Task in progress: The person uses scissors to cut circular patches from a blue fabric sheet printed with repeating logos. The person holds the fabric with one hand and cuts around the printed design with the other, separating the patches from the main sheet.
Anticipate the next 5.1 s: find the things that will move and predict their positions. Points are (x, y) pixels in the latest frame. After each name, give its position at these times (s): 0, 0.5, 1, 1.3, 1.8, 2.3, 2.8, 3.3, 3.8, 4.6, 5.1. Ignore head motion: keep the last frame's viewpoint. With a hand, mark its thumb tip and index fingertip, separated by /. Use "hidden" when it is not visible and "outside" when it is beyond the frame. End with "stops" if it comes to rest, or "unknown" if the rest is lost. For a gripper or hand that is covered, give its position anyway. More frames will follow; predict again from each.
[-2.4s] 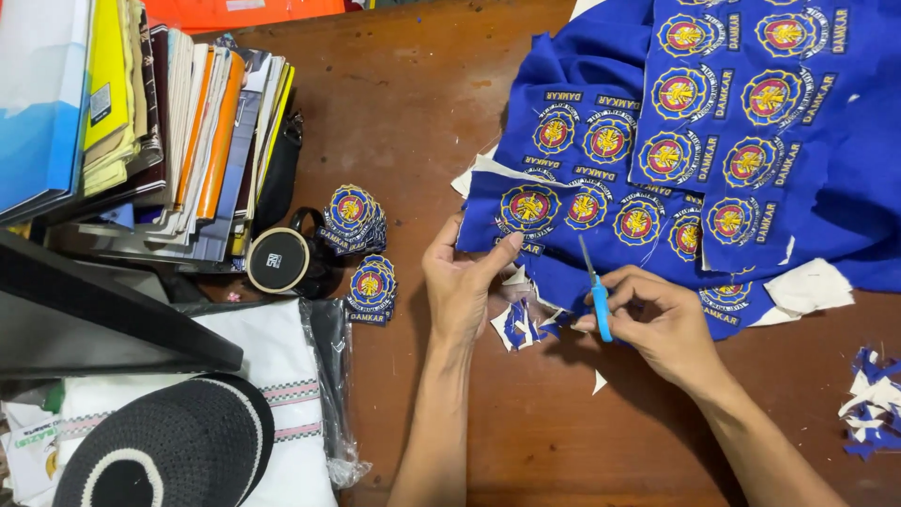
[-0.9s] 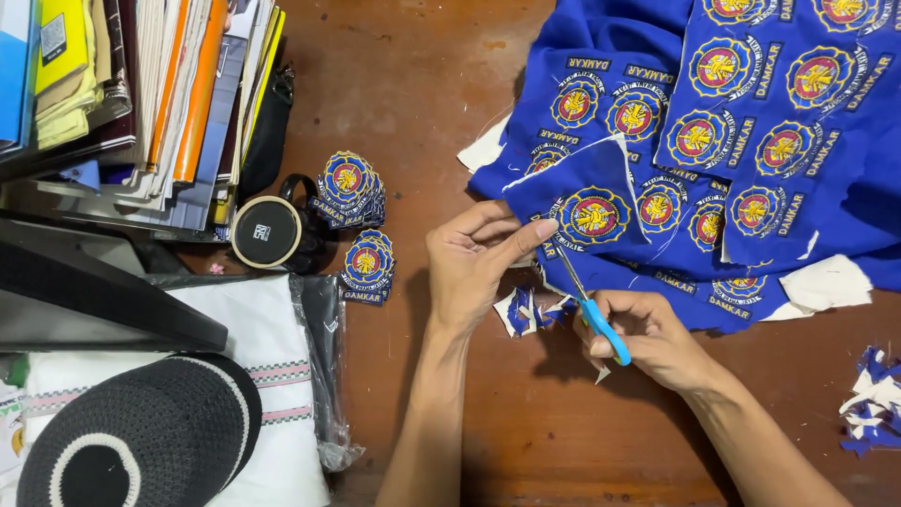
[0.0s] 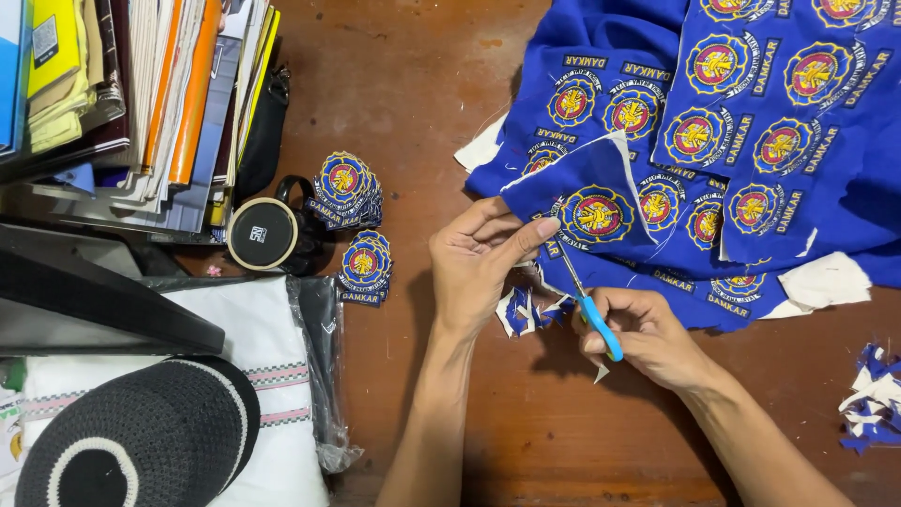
blue-handled scissors: (586, 303) (585, 301) (587, 301) (584, 297) (590, 297) (591, 294) (594, 297) (593, 297) (597, 306) (602, 314) (605, 306)
small blue fabric piece with one DAMKAR logo: (584, 203) (584, 200) (587, 201) (580, 195) (557, 197) (540, 189) (533, 173) (525, 172) (579, 188) (586, 210) (598, 230)
left hand: (554, 224)/(532, 200) (556, 221)/(533, 200) (556, 222)/(535, 203) (547, 222)/(528, 206) (535, 213)/(518, 199) (527, 215)/(490, 157) (510, 219)/(530, 202) (507, 222)/(522, 209) (547, 241)/(541, 191) (559, 246)/(552, 208) (565, 254)/(567, 217)
right hand: (578, 348)/(597, 345) (577, 344)/(599, 341) (579, 343)/(597, 341) (575, 341)/(598, 342) (580, 338)/(600, 339) (579, 337)/(602, 337) (578, 341)/(602, 340) (577, 343)/(604, 342) (586, 353)/(606, 347) (601, 368)/(636, 356) (604, 362)/(638, 356)

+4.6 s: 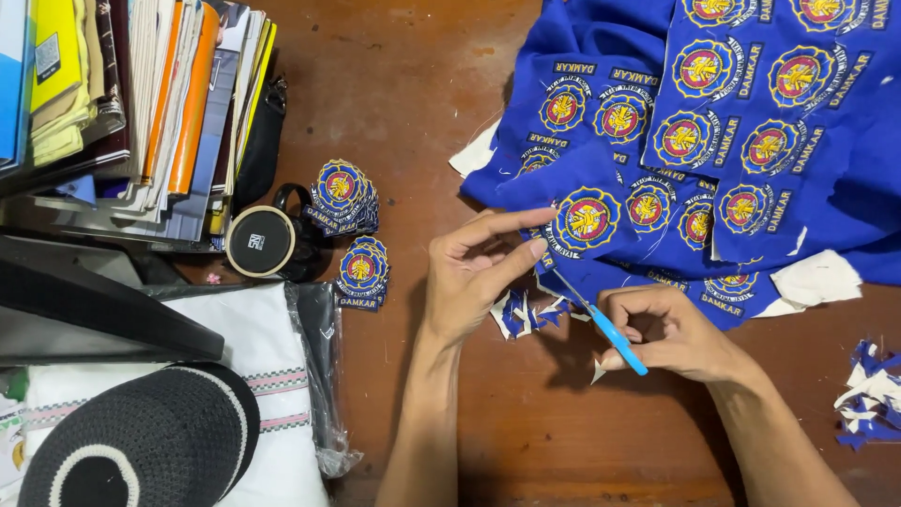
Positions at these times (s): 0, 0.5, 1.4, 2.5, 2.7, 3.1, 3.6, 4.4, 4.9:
blue-handled scissors: (595, 314) (598, 307) (598, 309) (598, 309) (595, 309) (599, 314) (612, 295) (600, 285) (597, 282)
small blue fabric piece with one DAMKAR logo: (576, 211) (588, 231) (592, 232) (601, 229) (597, 226) (590, 227) (594, 226) (576, 256) (565, 264)
left hand: (550, 247)/(542, 210) (556, 255)/(557, 218) (559, 257)/(560, 221) (562, 253)/(561, 211) (561, 252)/(559, 209) (541, 250)/(550, 208) (555, 236)/(559, 215) (566, 241)/(561, 224) (563, 245)/(561, 231)
right hand: (596, 368)/(629, 355) (598, 361)/(631, 355) (595, 358)/(620, 355) (594, 358)/(615, 353) (593, 357)/(617, 354) (590, 359)/(623, 351) (590, 332)/(627, 332) (594, 311)/(634, 313) (593, 308)/(631, 308)

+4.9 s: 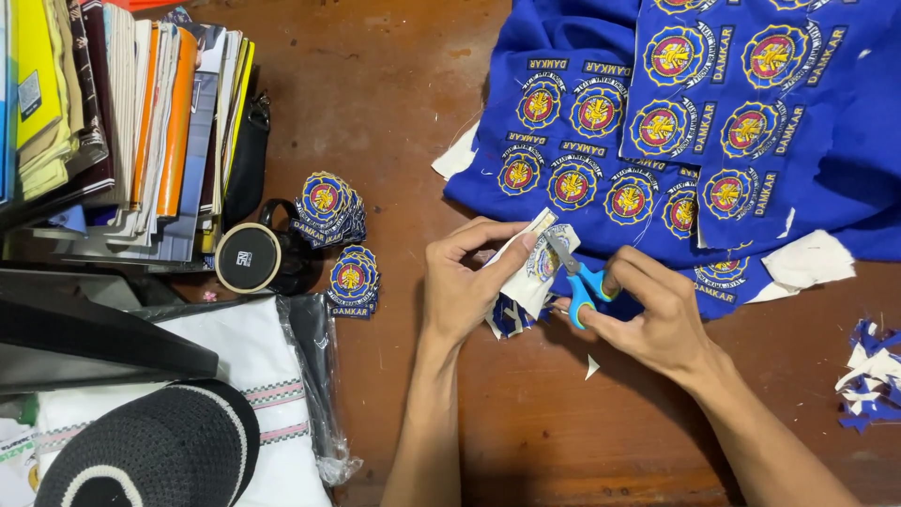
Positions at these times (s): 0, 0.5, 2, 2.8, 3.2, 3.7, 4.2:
blue-handled scissors: (577, 275) (579, 276) (579, 276) (584, 278) (586, 271) (592, 278) (605, 270)
small blue fabric piece with one DAMKAR logo: (539, 259) (542, 262) (536, 268) (525, 266) (527, 264) (534, 264) (551, 285)
left hand: (535, 241)/(533, 227) (538, 242)/(533, 228) (534, 243)/(530, 231) (528, 244)/(527, 237) (527, 247)/(527, 238) (534, 244)/(532, 232) (556, 270)/(555, 254)
right hand: (575, 301)/(612, 299) (579, 298)/(615, 299) (578, 297)/(615, 297) (578, 296)/(615, 294) (585, 292)/(620, 293) (585, 296)/(620, 299) (597, 298)/(636, 297)

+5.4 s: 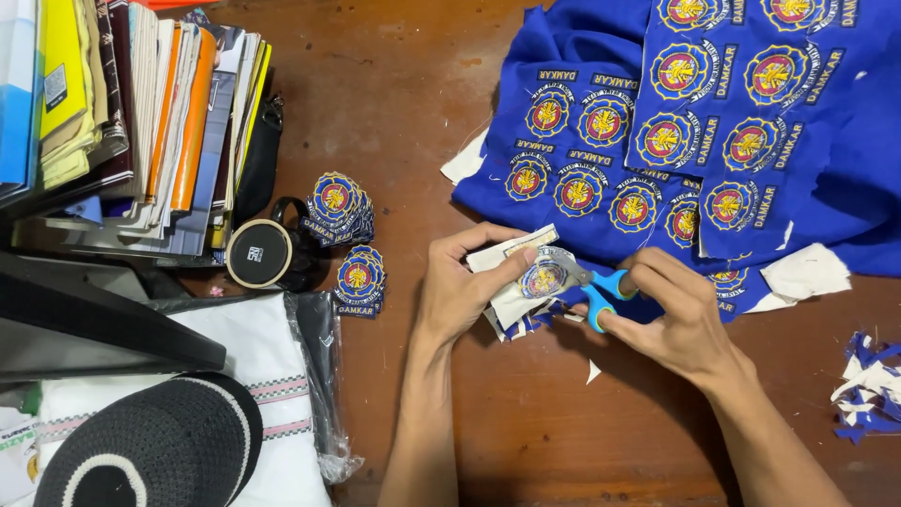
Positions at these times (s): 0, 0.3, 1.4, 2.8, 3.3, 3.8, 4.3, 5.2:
blue-handled scissors: (593, 284) (593, 283) (636, 294) (625, 271) (614, 272) (632, 267) (619, 264) (567, 300)
small blue fabric piece with one DAMKAR logo: (528, 279) (528, 277) (587, 269) (525, 246) (498, 207) (564, 249) (540, 261) (497, 246)
left hand: (538, 262)/(534, 243) (538, 257)/(533, 237) (544, 251)/(546, 219) (498, 232)/(500, 225) (529, 240)/(507, 214) (576, 254)/(556, 238) (584, 262)/(559, 240) (522, 230)/(499, 222)
right hand: (587, 305)/(628, 299) (591, 302)/(630, 302) (619, 307)/(664, 321) (599, 294)/(619, 293) (581, 305)/(593, 292) (604, 293)/(632, 288) (597, 289)/(622, 290) (566, 345)/(574, 342)

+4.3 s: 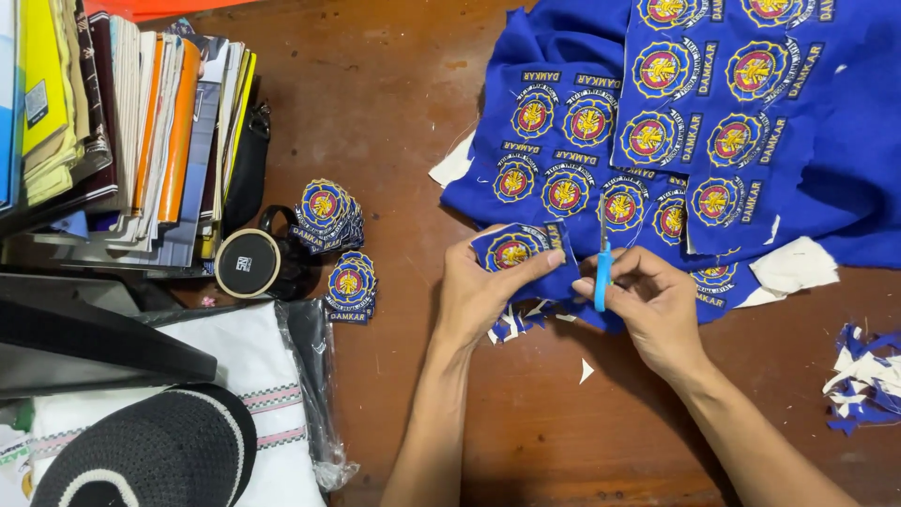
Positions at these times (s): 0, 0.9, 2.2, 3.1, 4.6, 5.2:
blue-handled scissors: (604, 259) (553, 298) (557, 292) stops
small blue fabric piece with one DAMKAR logo: (524, 259) (481, 246) (480, 244) (484, 246) (478, 245) (475, 244)
left hand: (566, 259)/(542, 238) (505, 228)/(482, 220) (510, 225)/(490, 216) (510, 226)/(493, 209) (501, 227)/(484, 209) (500, 222)/(482, 205)
right hand: (583, 285)/(608, 285) (552, 342)/(562, 339) (549, 335)/(559, 325) (563, 327)/(577, 303) (567, 335)/(566, 313) (555, 329)/(568, 321)

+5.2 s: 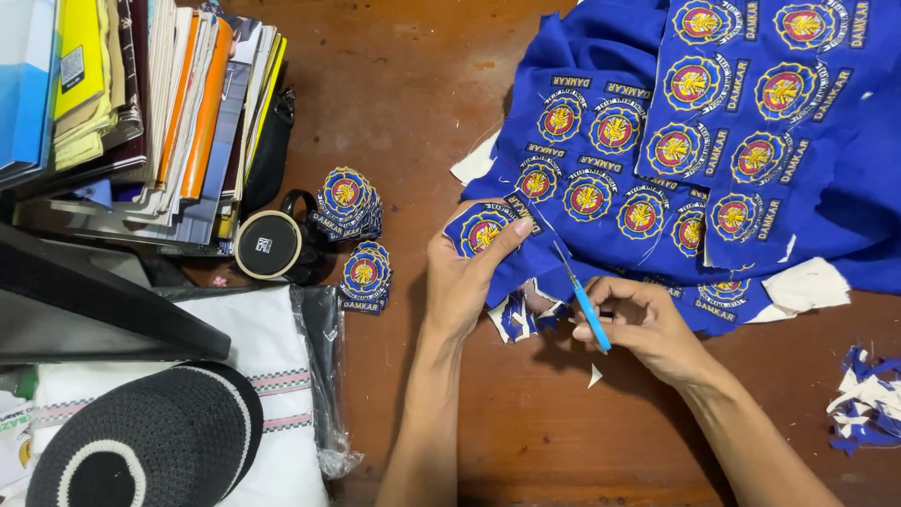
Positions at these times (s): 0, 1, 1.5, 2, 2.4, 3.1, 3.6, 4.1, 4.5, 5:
small blue fabric piece with one DAMKAR logo: (504, 244) (518, 249) (519, 250) (521, 250) (511, 247) (514, 247) (519, 250) (529, 257) (531, 259) (535, 261)
left hand: (532, 223)/(512, 206) (546, 232)/(526, 211) (547, 235)/(525, 213) (550, 233)/(528, 210) (537, 226)/(516, 204) (540, 228)/(519, 206) (548, 232)/(526, 207) (561, 241)/(538, 215) (563, 247)/(540, 218) (566, 249)/(544, 223)
right hand: (574, 334)/(587, 327) (585, 330)/(597, 331) (584, 330)/(595, 330) (585, 330)/(594, 331) (581, 330)/(599, 333) (582, 330)/(605, 334) (582, 329)/(604, 332) (589, 331)/(600, 335) (590, 335)/(580, 322) (591, 336)/(582, 325)

